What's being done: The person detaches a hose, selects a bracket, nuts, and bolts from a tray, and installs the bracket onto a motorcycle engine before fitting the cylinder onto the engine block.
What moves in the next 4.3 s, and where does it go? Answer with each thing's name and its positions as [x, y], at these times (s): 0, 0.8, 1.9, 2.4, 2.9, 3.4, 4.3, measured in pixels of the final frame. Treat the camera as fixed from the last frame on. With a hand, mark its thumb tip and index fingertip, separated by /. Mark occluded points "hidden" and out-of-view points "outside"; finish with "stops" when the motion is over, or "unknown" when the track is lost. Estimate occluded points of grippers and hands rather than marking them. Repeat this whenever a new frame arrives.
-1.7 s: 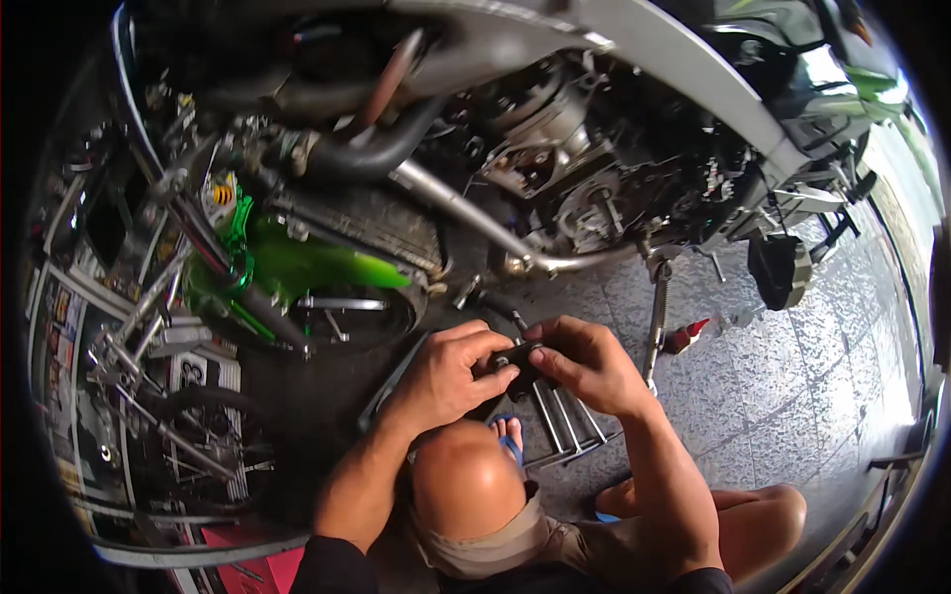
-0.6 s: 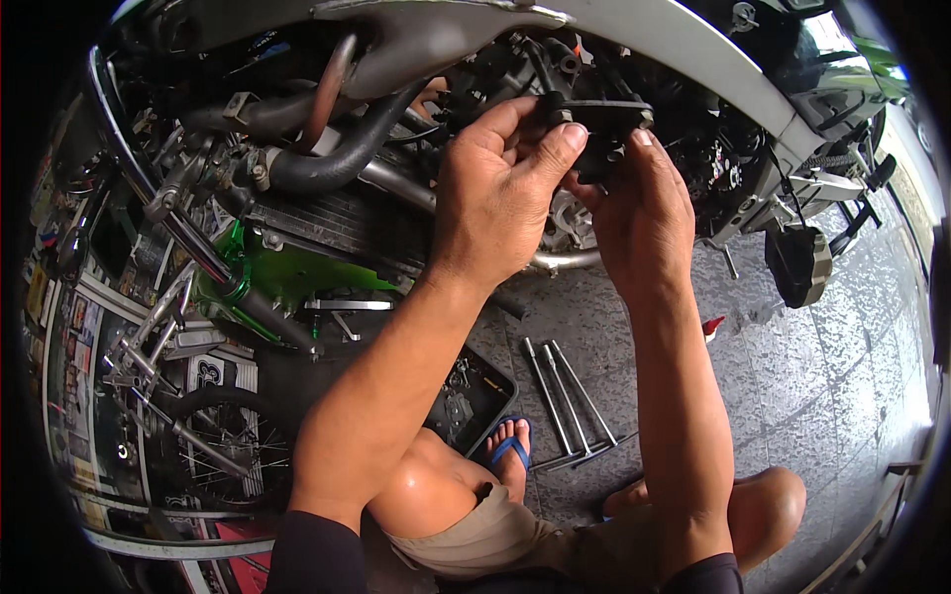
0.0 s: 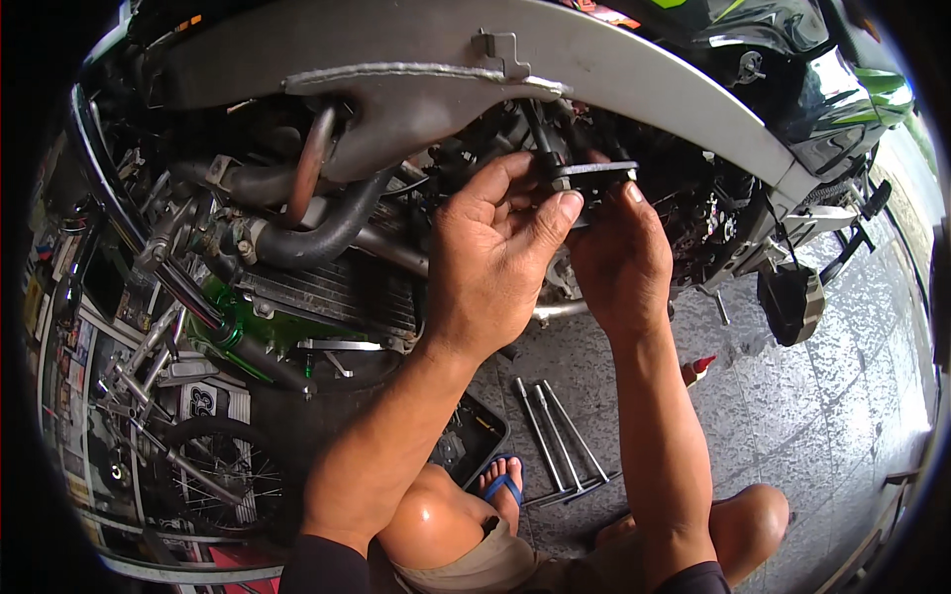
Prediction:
dark metal bracket with bolts: [594, 172] [588, 132] [594, 124] [585, 122] hidden hidden hidden
left hand: [575, 193]/[569, 168] [568, 121]/[575, 130] [562, 122]/[565, 140] [554, 90]/[552, 82] [444, 362]/[452, 340] [419, 455]/[411, 450] [444, 410]/[438, 409]
right hand: [638, 186]/[589, 150] [643, 145]/[598, 133] [634, 131]/[601, 123] [617, 137]/[591, 123] [629, 137]/[608, 123] [647, 139]/[637, 138] [738, 380]/[736, 362]

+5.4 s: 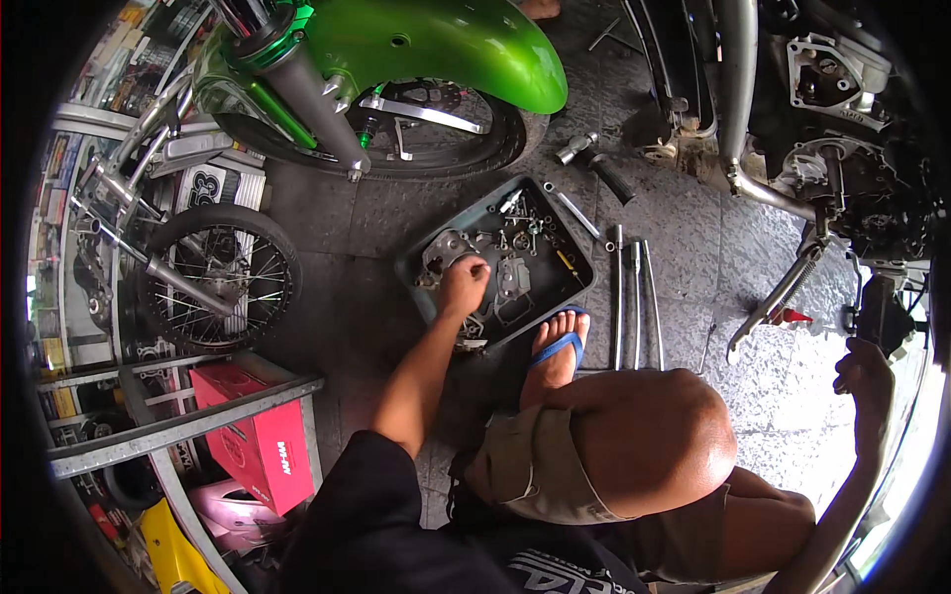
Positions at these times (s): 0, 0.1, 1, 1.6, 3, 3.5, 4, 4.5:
small yellow-handled tool: [566, 261] [566, 261] [569, 262] [438, 278] [450, 274] stops
handful of metal nuts: hidden hidden hidden hidden hidden hidden [532, 226] [543, 246]
left hand: [489, 268]/[485, 264] [502, 273]/[495, 266] [566, 273]/[565, 263] [453, 281]/[441, 281] [507, 218]/[501, 214] [546, 220]/[539, 219] [534, 226]/[535, 224] [553, 241]/[544, 241]
right hand: [854, 365]/[849, 344] [855, 365]/[850, 344] [852, 359]/[848, 343] [848, 362]/[844, 345] [874, 387]/[870, 370] stops

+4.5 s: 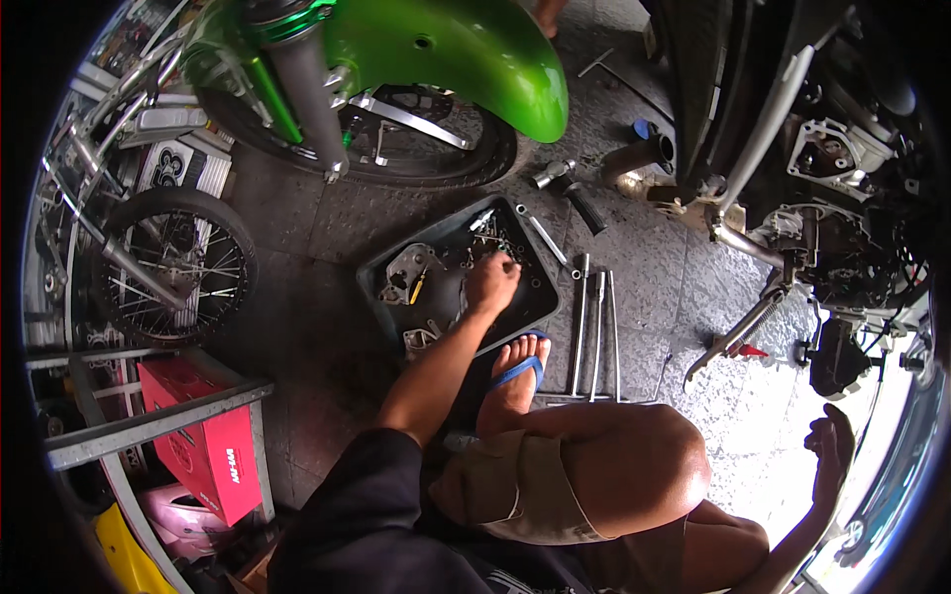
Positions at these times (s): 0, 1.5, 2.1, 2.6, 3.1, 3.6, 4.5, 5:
handful of metal nuts: [508, 267] [463, 274] [574, 287] hidden hidden hidden hidden [545, 279]
left hand: [519, 263]/[509, 262] [453, 269]/[464, 269] [546, 271]/[594, 244] [499, 244]/[497, 239] [524, 256]/[515, 245] [510, 294]/[506, 296] [538, 291]/[535, 278] [548, 276]/[545, 280]

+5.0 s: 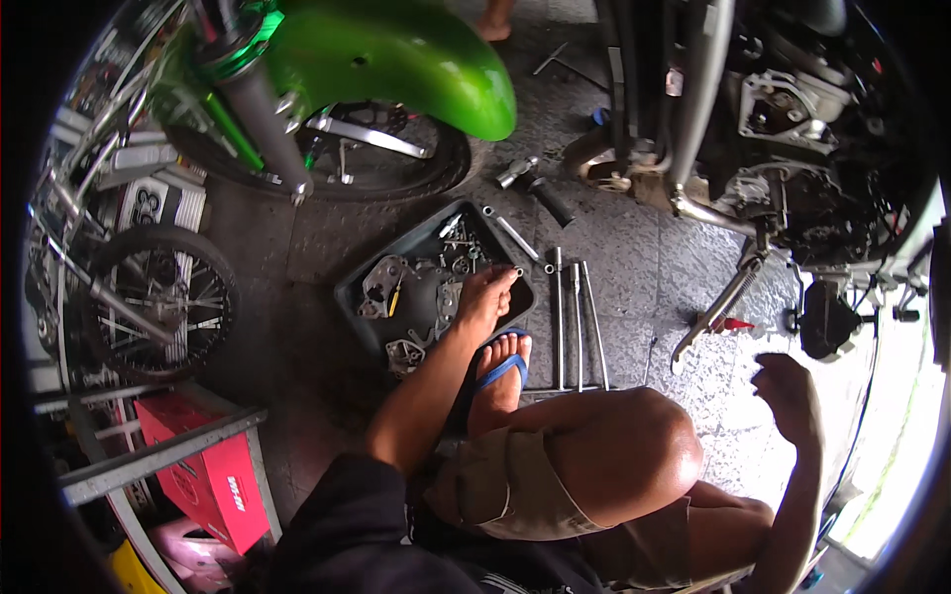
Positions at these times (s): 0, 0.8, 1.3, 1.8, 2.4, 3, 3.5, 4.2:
handful of metal nuts: [513, 278] [554, 283] [572, 298] [574, 292] [581, 308] [584, 317] [577, 312] [561, 320]
single metal nut: hidden [605, 299] [643, 326] [604, 328] hidden hidden hidden hidden
left hand: [515, 274]/[513, 279] [538, 279]/[568, 274] [537, 260]/[591, 238] [536, 265]/[590, 231] [539, 277]/[593, 243] [553, 294]/[598, 237] [549, 279]/[594, 229] [534, 269]/[582, 227]
right hand: [758, 381]/[760, 362] [610, 314]/[610, 287] [658, 329]/[646, 314] [606, 340]/[612, 319] [582, 334]/[601, 316] [585, 341]/[604, 320] [592, 341]/[602, 319] [572, 293]/[588, 282]

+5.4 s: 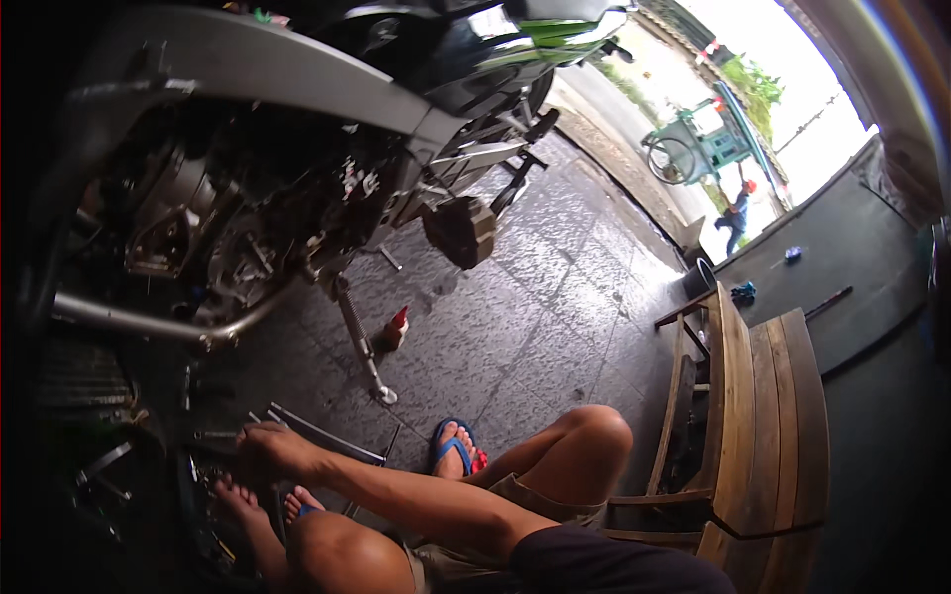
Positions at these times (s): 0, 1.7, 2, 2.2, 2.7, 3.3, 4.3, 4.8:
left hand: [217, 481]/[223, 473] [179, 364]/[181, 364] [174, 342]/[174, 345] [166, 345]/[168, 349] [286, 466]/[292, 471] [333, 478]/[334, 482] [350, 481]/[348, 480] [353, 482]/[350, 480]

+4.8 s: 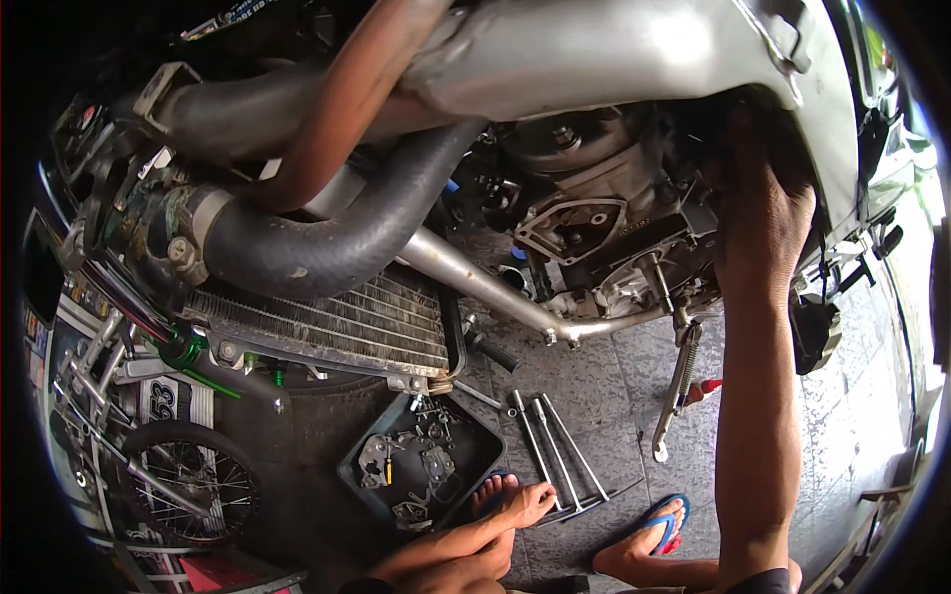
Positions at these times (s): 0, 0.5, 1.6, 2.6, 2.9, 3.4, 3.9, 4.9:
left hand: [555, 496]/[553, 492] [555, 497]/[553, 495] [559, 498]/[557, 494] [597, 333]/[593, 293] [650, 127]/[624, 55] [721, 93]/[695, 38] unknown
right hand: [745, 112]/[734, 104] [713, 149]/[733, 110] [707, 148]/[723, 85] [686, 197]/[701, 119] [663, 232]/[697, 182] [701, 163]/[688, 138] [724, 179]/[690, 164] [689, 211]/[629, 173]

